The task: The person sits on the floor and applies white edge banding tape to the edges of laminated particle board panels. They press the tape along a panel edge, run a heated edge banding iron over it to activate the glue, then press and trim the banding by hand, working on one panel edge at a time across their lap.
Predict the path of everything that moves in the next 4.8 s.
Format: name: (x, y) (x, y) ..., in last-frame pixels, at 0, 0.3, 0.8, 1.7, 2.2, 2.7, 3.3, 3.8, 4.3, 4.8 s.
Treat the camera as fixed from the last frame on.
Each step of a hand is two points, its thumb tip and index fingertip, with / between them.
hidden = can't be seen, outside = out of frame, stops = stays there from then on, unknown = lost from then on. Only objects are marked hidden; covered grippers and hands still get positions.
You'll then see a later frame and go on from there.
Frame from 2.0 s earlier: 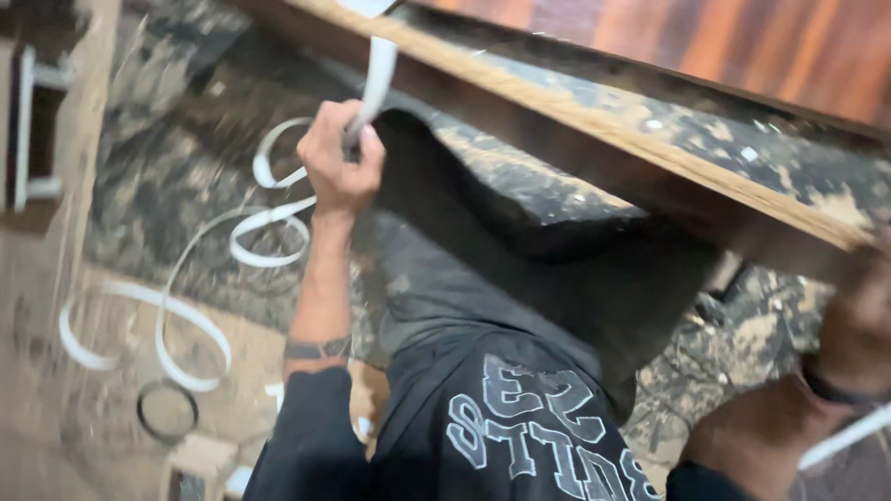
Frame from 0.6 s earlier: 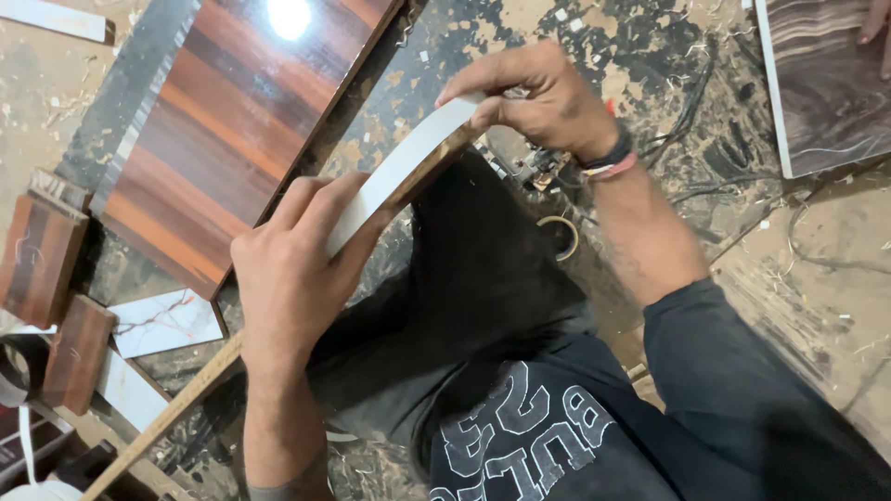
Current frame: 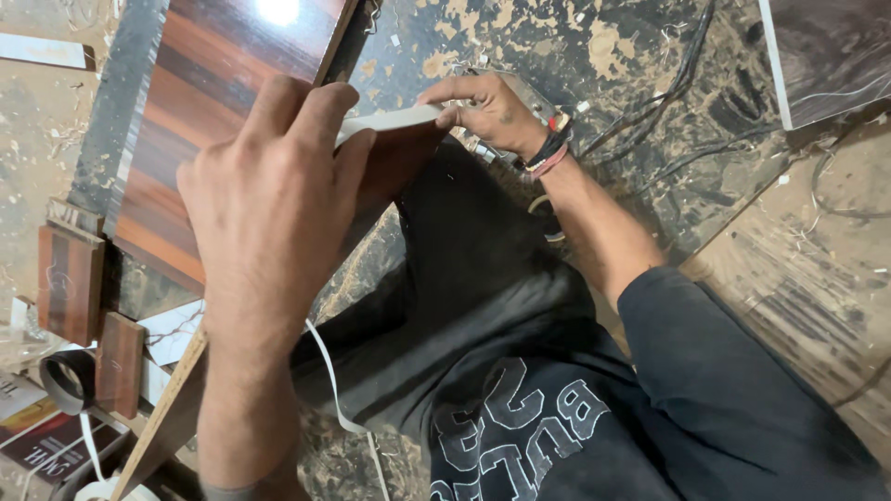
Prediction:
brown laminated particle board panel: (355, 209) (354, 213) (339, 231) (279, 268) (291, 241) (301, 246) (313, 239) (304, 232) stops
white edge banding strip: (369, 122) (377, 127) (379, 129) (258, 230) (283, 182) (294, 185) (299, 182) (291, 171) (292, 169) (286, 174)
metal iron with black handle: (512, 111) (512, 111) (512, 111) (512, 111) (512, 111) (512, 111) (512, 111) (497, 120) (508, 108) (487, 121)
left hand: (366, 131)/(342, 97) (368, 132)/(344, 110) (354, 125)/(345, 121) (395, 147)/(388, 142) (396, 145)/(396, 147) (414, 144)/(402, 136) (411, 147)/(407, 148) stops
right hand: (441, 123)/(425, 105) (461, 116)/(441, 105) (462, 120)/(440, 108) (452, 125)/(454, 117) (449, 125)/(451, 116) (447, 125)/(447, 116) (462, 114)/(457, 103) (456, 86)/(475, 65) (509, 61)/(515, 80) (496, 44)/(493, 79)

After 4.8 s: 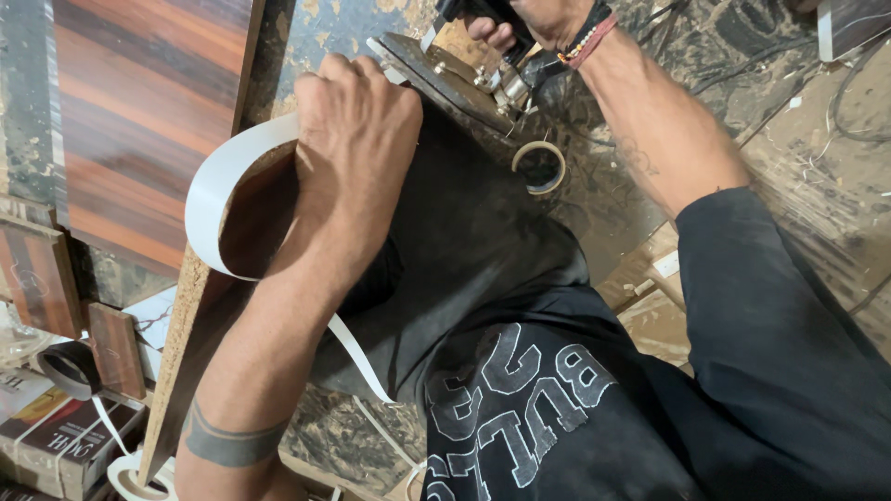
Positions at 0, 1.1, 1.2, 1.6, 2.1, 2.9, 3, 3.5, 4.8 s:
brown laminated particle board panel: (258, 230) (251, 232) (252, 231) (250, 233) (243, 238) (235, 248) (233, 248) (250, 248) (232, 249)
white edge banding strip: (226, 164) (217, 169) (219, 168) (214, 166) (213, 174) (196, 180) (196, 180) (212, 185) (197, 177)
metal iron with black handle: (457, 67) (443, 64) (445, 64) (457, 60) (481, 54) stops
right hand: outside/(460, 11) outside/(462, 6) outside/(462, 7) outside/(447, 17) (404, 39)/(399, 25) (402, 79)/(380, 66) (406, 61)/(379, 52) (324, 24)/(309, 70) (295, 67)/(256, 59)

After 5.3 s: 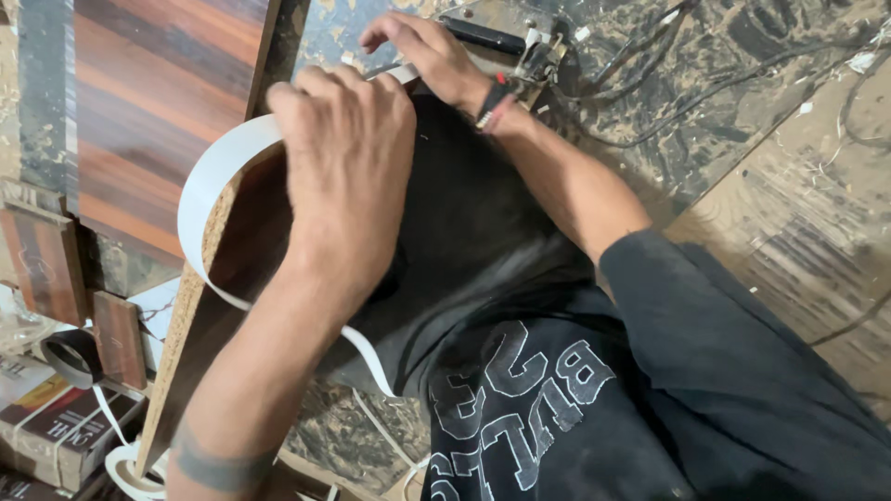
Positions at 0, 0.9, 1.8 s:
brown laminated particle board panel: (251, 244) (289, 226) (267, 233)
white edge banding strip: (216, 164) (245, 143) (234, 141)
metal iron with black handle: (498, 47) (498, 47) (475, 59)
left hand: (350, 124)/(349, 125) (273, 179)/(171, 120) (244, 176)/(197, 154)
right hand: (381, 19)/(360, 41) (306, 56)/(250, 53) (431, 26)/outside

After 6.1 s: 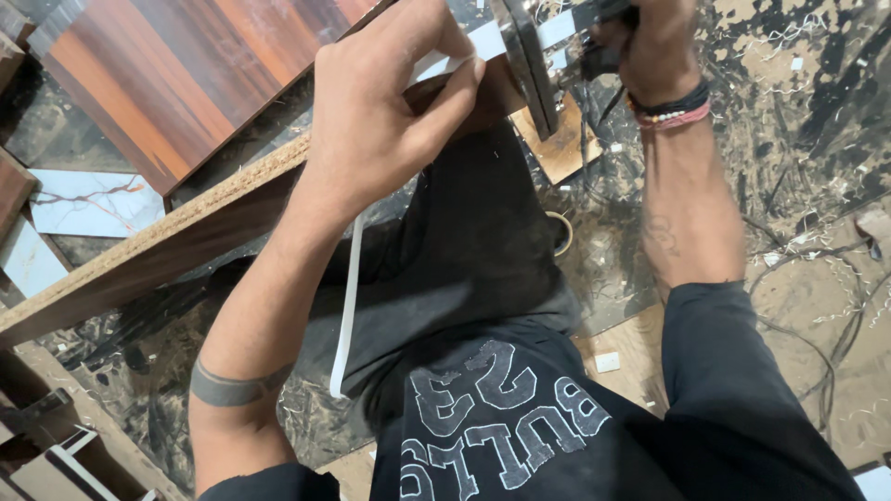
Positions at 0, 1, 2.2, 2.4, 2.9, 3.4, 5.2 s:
brown laminated particle board panel: (251, 212) (267, 212) (290, 188) (292, 190) (296, 198) (290, 185) (263, 200)
white edge banding strip: (445, 61) (446, 68) (477, 44) (484, 50) (479, 52) (479, 48) (455, 49)
metal iron with black handle: (546, 53) (505, 62) (652, 144) (774, 151) (551, 124) (552, 111) (605, 78)
left hand: (460, 69)/(448, 57) (459, 77)/(439, 74) (447, 72)/(437, 67) (455, 77)/(445, 74) (459, 75)/(440, 78) (448, 79)/(436, 72) (455, 62)/(431, 63)
right hand: outside (596, 3)/(586, 25) (677, 84)/(687, 93) (717, 113)/(753, 104) (559, 63)/(569, 81) (553, 136)/(596, 100) outside

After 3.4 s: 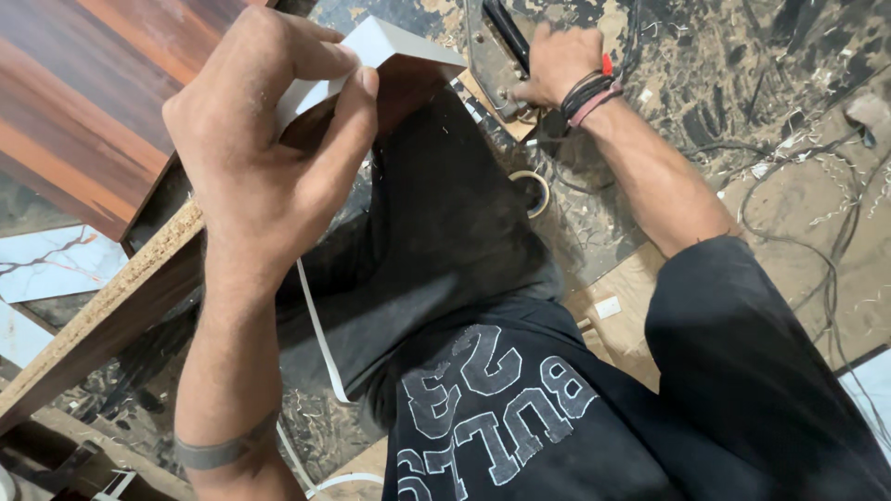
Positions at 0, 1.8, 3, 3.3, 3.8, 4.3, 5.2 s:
brown laminated particle board panel: (188, 257) (169, 274) (181, 279) (192, 285) (190, 273) stops
white edge banding strip: (368, 42) (349, 42) (359, 53) (372, 67) (309, 104) (356, 41) (359, 42)
metal iron with black handle: (504, 58) (519, 45) stops
left hand: (343, 86)/(325, 84) (350, 60)/(323, 68) (356, 80)/(327, 85) (363, 89)/(331, 95) (364, 80)/(321, 80) (354, 73)/(327, 71) (353, 74)/(323, 79)
right hand: (509, 87)/(548, 36) outside unknown

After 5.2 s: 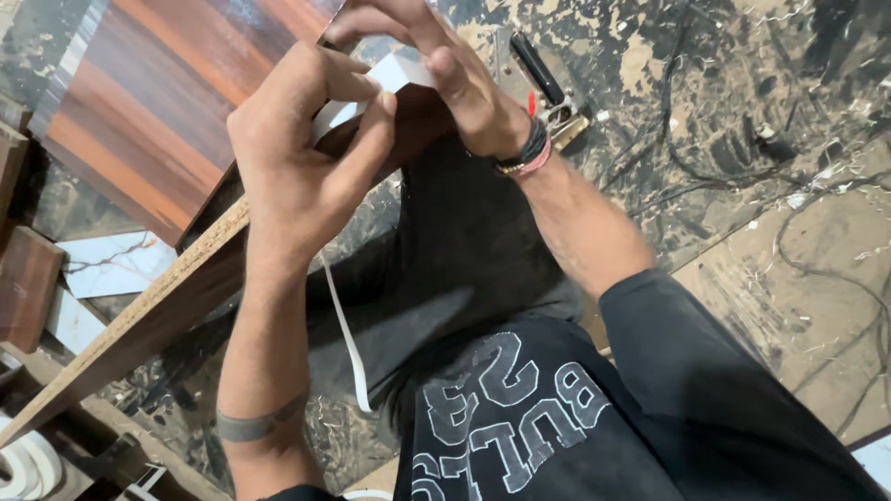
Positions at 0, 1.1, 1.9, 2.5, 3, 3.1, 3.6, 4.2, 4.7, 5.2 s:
brown laminated particle board panel: (230, 262) (217, 266) (291, 224) (298, 227) (323, 225) (325, 225) (323, 224) (328, 224) (237, 260) (238, 273)
white edge banding strip: (390, 72) (363, 80) (344, 82) (351, 85) (356, 83) (355, 83) (353, 86) (372, 84) (378, 89) (343, 128)
left hand: (382, 99)/(357, 103) (371, 104)/(348, 112) (357, 103)/(332, 113) (363, 102)/(339, 117) (364, 108)/(342, 116) (363, 108)/(342, 119) (359, 108)/(338, 119) (361, 110)/(340, 118) (381, 109)/(353, 118) (389, 119)/(365, 102)
right hand: (446, 75)/(368, 2) (484, 84)/(475, 96) (468, 84)/(458, 106) (471, 95)/(460, 109) (485, 89)/(480, 99) (485, 89)/(485, 97) (485, 86)/(487, 95) (482, 40)/(459, 49) (432, 51)/outside (296, 31)/outside

